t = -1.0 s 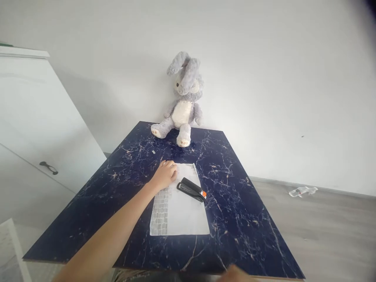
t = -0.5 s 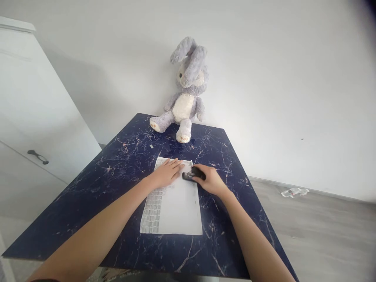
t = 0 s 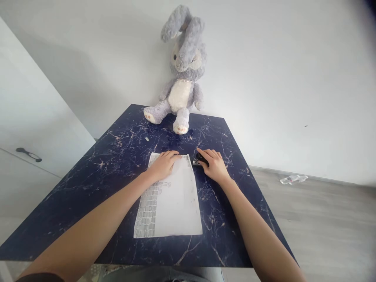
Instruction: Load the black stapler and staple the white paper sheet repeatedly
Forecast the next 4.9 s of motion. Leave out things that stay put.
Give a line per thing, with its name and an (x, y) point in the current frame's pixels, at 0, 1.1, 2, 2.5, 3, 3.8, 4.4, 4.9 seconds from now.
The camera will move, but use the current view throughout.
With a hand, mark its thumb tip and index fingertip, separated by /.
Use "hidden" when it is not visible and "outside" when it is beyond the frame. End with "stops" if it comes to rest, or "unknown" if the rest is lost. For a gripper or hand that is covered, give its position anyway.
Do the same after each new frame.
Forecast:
black stapler: (201, 160) (200, 163) (199, 162) (200, 163) (211, 152) (190, 163) (187, 171) (187, 171)
left hand: (174, 161)/(182, 158) (185, 180)/(197, 171) (191, 187)/(200, 175) (190, 187)/(198, 175) (184, 192)/(191, 171) (182, 179)/(180, 150) (165, 144)/(176, 148) (158, 141)/(175, 151)
right hand: (201, 160)/(197, 149) (194, 162)/(192, 155) (199, 155)/(196, 161) (192, 162)/(193, 158) (210, 150)/(213, 143) (186, 165)/(187, 156) (198, 169)/(188, 162) (200, 173)/(191, 162)

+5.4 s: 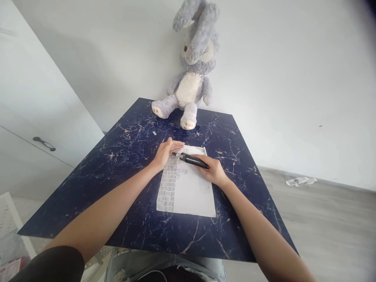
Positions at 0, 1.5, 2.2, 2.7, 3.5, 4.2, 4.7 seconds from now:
small strip of staples: (154, 133) (154, 133) (154, 133) (159, 136) (166, 140) (172, 140) (180, 158)
left hand: (171, 136)/(183, 144) (180, 148)/(184, 143) (190, 163)/(192, 161) (153, 144)/(158, 133) (166, 141)/(168, 141) (170, 139)/(172, 138) (180, 161)/(182, 158)
right hand: (198, 165)/(192, 156) (194, 165)/(196, 160) (203, 161)/(198, 158) (227, 151)/(227, 151) (227, 150)/(225, 145) (224, 152)/(222, 150) (223, 152)/(220, 151)

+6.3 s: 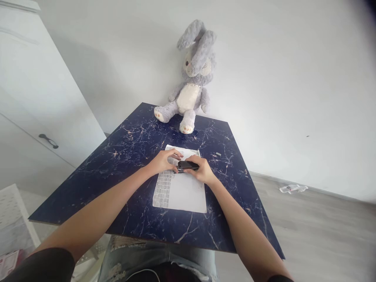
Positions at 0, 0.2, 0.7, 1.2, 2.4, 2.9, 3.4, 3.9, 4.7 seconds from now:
black stapler: (188, 165) (187, 167) (212, 155) (202, 161) (199, 162) (197, 160) (196, 161) (196, 162) (199, 161)
left hand: (180, 174)/(182, 158) (181, 175)/(182, 160) (180, 169)/(180, 163) (186, 178)/(193, 166) (184, 181)/(196, 173) stops
right hand: (184, 170)/(185, 164) (182, 173)/(182, 165) (210, 155)/(212, 151) (198, 162)/(197, 156) (196, 164)/(194, 158) (197, 154)/(195, 161) (195, 155)/(196, 163) (195, 156)/(195, 163) (199, 163)/(199, 159)

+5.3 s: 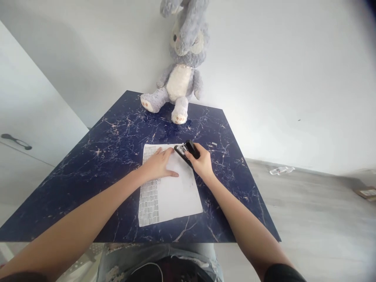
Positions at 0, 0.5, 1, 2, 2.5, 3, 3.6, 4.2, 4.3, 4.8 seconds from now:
black stapler: (188, 153) (177, 160) (185, 157) (185, 156) (182, 150) (188, 151) (182, 156) stops
white paper sheet: (169, 183) (166, 182) (174, 174) stops
left hand: (178, 177)/(178, 152) (175, 174)/(176, 147) (172, 151)/(177, 149) (165, 143)/(171, 146) (170, 146)/(173, 146) (169, 146)/(168, 145) (165, 145)/(165, 139) (170, 155)/(174, 155) stops
right hand: (186, 152)/(187, 147) (176, 164)/(172, 154) (193, 155)/(186, 146) (190, 158)/(184, 150) (186, 157)/(176, 154) (190, 153)/(187, 147) (181, 161)/(182, 158) stops

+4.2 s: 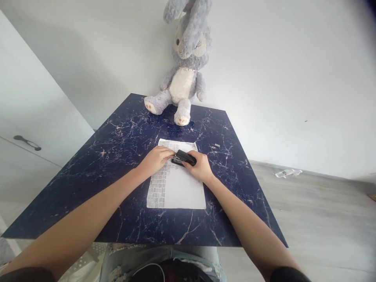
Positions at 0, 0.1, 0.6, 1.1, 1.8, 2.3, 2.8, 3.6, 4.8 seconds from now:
black stapler: (184, 158) (185, 159) (184, 158) (184, 159) (190, 166) (184, 166) (141, 167) stops
white paper sheet: (177, 175) (177, 175) (177, 175) (177, 175) (177, 175) (178, 174) (196, 176) (150, 179) (180, 176)
small strip of staples: (217, 145) (217, 145) (217, 145) (217, 145) (217, 145) (217, 145) hidden hidden (145, 130)
left hand: (173, 156)/(176, 156) (173, 155)/(176, 157) (173, 156)/(175, 157) (173, 157)/(176, 156) (177, 173)/(182, 155) (162, 140)/(166, 143) (181, 171)/(188, 158) (135, 132)/(135, 135) (110, 125)/(102, 136)
right hand: (185, 163)/(186, 159) (185, 162)/(185, 159) (185, 162)/(185, 159) (185, 163)/(186, 159) (187, 169)/(185, 163) (188, 170)/(182, 165) (211, 147)/(210, 143) (168, 147)/(173, 139) (144, 149)/(136, 141)

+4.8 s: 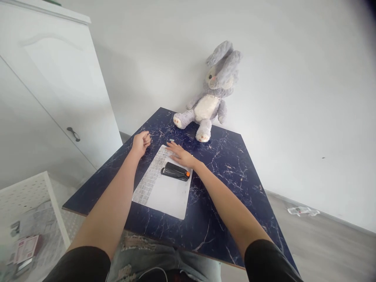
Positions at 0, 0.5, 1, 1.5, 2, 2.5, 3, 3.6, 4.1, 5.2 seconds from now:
black stapler: (176, 172) (176, 172) (175, 168) (209, 177) (215, 175) (213, 176) (214, 176) (218, 166) (214, 164) (213, 172)
left hand: (150, 133)/(140, 140) (143, 130)/(135, 139) (147, 132)/(139, 139) (169, 137)/(163, 147) (192, 151)/(195, 157) (193, 151)/(196, 158) (192, 152)/(195, 158) (195, 153)/(196, 154) (199, 159)/(197, 159) (204, 174)/(202, 172)
right hand: (170, 157)/(164, 148) (174, 150)/(169, 145) (175, 174)/(172, 166) (205, 183)/(203, 175) (221, 178)/(212, 168) (219, 179)/(211, 170) (220, 180)/(212, 171) (216, 170)/(210, 163) (214, 170)/(206, 164) (206, 176)/(202, 170)

